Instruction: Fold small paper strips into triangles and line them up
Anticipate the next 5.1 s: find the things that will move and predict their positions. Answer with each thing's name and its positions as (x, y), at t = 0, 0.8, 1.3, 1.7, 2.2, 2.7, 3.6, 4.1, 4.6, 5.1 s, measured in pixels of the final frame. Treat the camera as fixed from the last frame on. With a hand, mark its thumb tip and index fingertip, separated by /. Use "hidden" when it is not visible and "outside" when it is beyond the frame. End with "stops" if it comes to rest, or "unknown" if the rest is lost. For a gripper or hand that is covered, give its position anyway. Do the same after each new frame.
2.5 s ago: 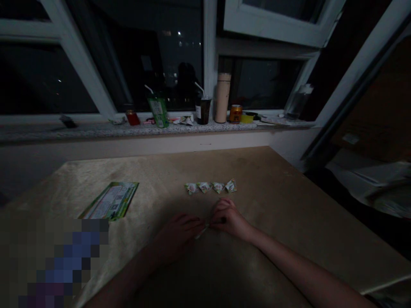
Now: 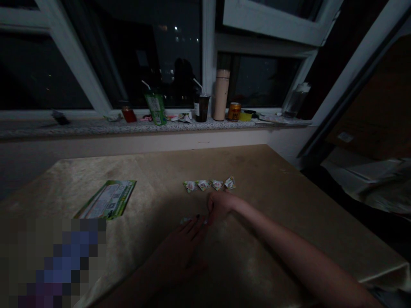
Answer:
green and white folded paper strip: (198, 223) (193, 227) (192, 229) (191, 229) (192, 227) (192, 229) (192, 228) (193, 227) (192, 227) (199, 229)
left hand: (204, 265)/(210, 226) (188, 229)/(190, 224) (191, 230)/(190, 232) (190, 229)/(190, 230) (192, 225)/(193, 215) (185, 225)/(196, 210) (187, 225)/(191, 205) (186, 225)/(191, 207) unknown
right hand: (209, 225)/(213, 218) (201, 229)/(195, 227) (190, 236)/(191, 229) (189, 238)/(192, 233) (192, 236)/(193, 226) (196, 238)/(194, 236) (193, 234)/(201, 239) (194, 237)/(202, 241) (194, 237)/(201, 241) (200, 225)/(197, 219)

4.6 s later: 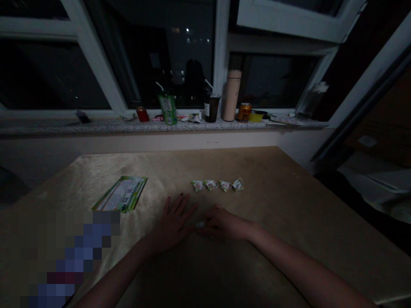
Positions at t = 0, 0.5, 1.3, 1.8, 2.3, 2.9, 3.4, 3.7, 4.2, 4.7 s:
right hand: (202, 235)/(208, 239) (208, 224)/(205, 217) (206, 220)/(209, 216) (201, 225)/(204, 217) (208, 225)/(210, 226) (197, 229)/(197, 216) (201, 222)/(196, 218) (201, 221)/(197, 217) (198, 220)/(195, 217) (203, 220)/(196, 216)

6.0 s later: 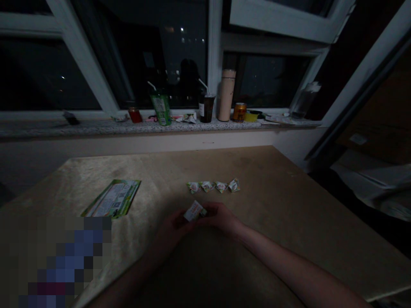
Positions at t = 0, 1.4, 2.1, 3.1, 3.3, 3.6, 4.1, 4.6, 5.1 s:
green and white folded paper strip: (195, 212) (200, 217) (195, 221) (197, 220) (197, 221) (197, 226) (198, 223) (203, 233) (202, 226)
left hand: (195, 222)/(195, 213) (194, 219)/(196, 229) (198, 229)/(200, 223) (197, 227)/(199, 226) (196, 222)/(196, 229) (197, 226)/(196, 235) (193, 222)/(195, 229) (197, 229)/(197, 238) (196, 219)/(197, 228)
right hand: (196, 225)/(196, 213) (196, 230)/(196, 227) (199, 236)/(197, 230) (197, 234)/(198, 231) (195, 234)/(197, 230) (199, 229)/(200, 234) (201, 223)/(205, 228) (198, 222)/(202, 227) (197, 211)/(202, 219)

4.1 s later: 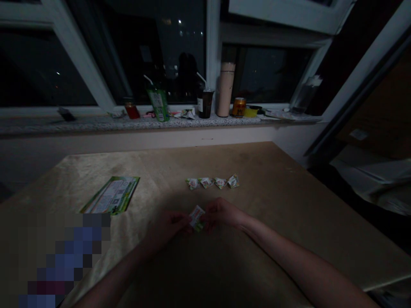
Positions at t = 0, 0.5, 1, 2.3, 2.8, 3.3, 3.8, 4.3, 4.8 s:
green and white folded paper strip: (197, 219) (202, 228) (201, 222) (197, 216) (197, 220) (202, 215) (201, 212) (200, 213) (200, 215)
left hand: (192, 218)/(194, 225) (196, 225)/(197, 233) (195, 215)/(196, 224) (191, 212)/(194, 213) (191, 216)/(196, 213) (195, 250)/(206, 221) (200, 259)/(208, 220) (194, 250)/(205, 225) (190, 224)/(204, 219)
right hand: (200, 218)/(204, 224) (197, 217)/(201, 222) (196, 207)/(201, 215) (197, 213)/(200, 220) (204, 225)/(205, 221) (205, 220)/(207, 216) (213, 226)/(205, 224) (216, 222)/(205, 220) (209, 225)/(202, 223)

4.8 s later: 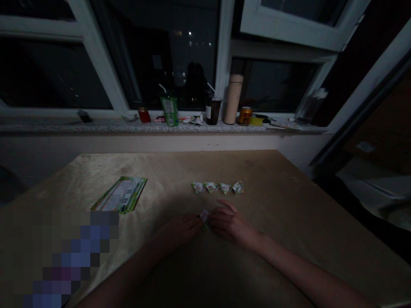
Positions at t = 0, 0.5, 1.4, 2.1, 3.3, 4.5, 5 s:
left hand: (195, 227)/(209, 223) (195, 227)/(205, 224) (198, 224)/(203, 221) (200, 218)/(199, 218) (201, 212)/(199, 216) (212, 264)/(213, 224) (213, 261)/(214, 223)
right hand: (213, 229)/(207, 226) (207, 230)/(207, 222) (206, 218)/(211, 218) (211, 219)/(215, 218) (211, 212)/(215, 216) stops

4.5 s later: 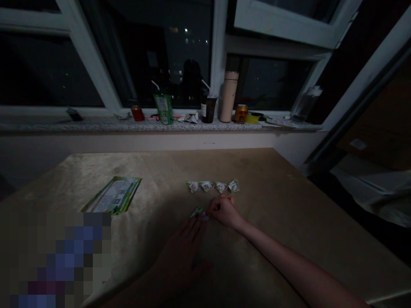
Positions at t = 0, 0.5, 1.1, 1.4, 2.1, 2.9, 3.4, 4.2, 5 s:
left hand: (207, 264)/(208, 224) (208, 261)/(209, 223) (207, 262)/(208, 222) (205, 257)/(204, 220) (206, 255)/(203, 219) (209, 256)/(199, 220) (203, 255)/(194, 220) (204, 255)/(202, 221) (200, 264)/(203, 219)
right hand: (207, 212)/(210, 215) (208, 212)/(210, 214) (207, 212)/(211, 214) (205, 222)/(200, 218) (205, 227)/(199, 219) (205, 227)/(199, 219) (208, 228)/(200, 220) (207, 229)/(198, 219) (215, 222)/(207, 220)

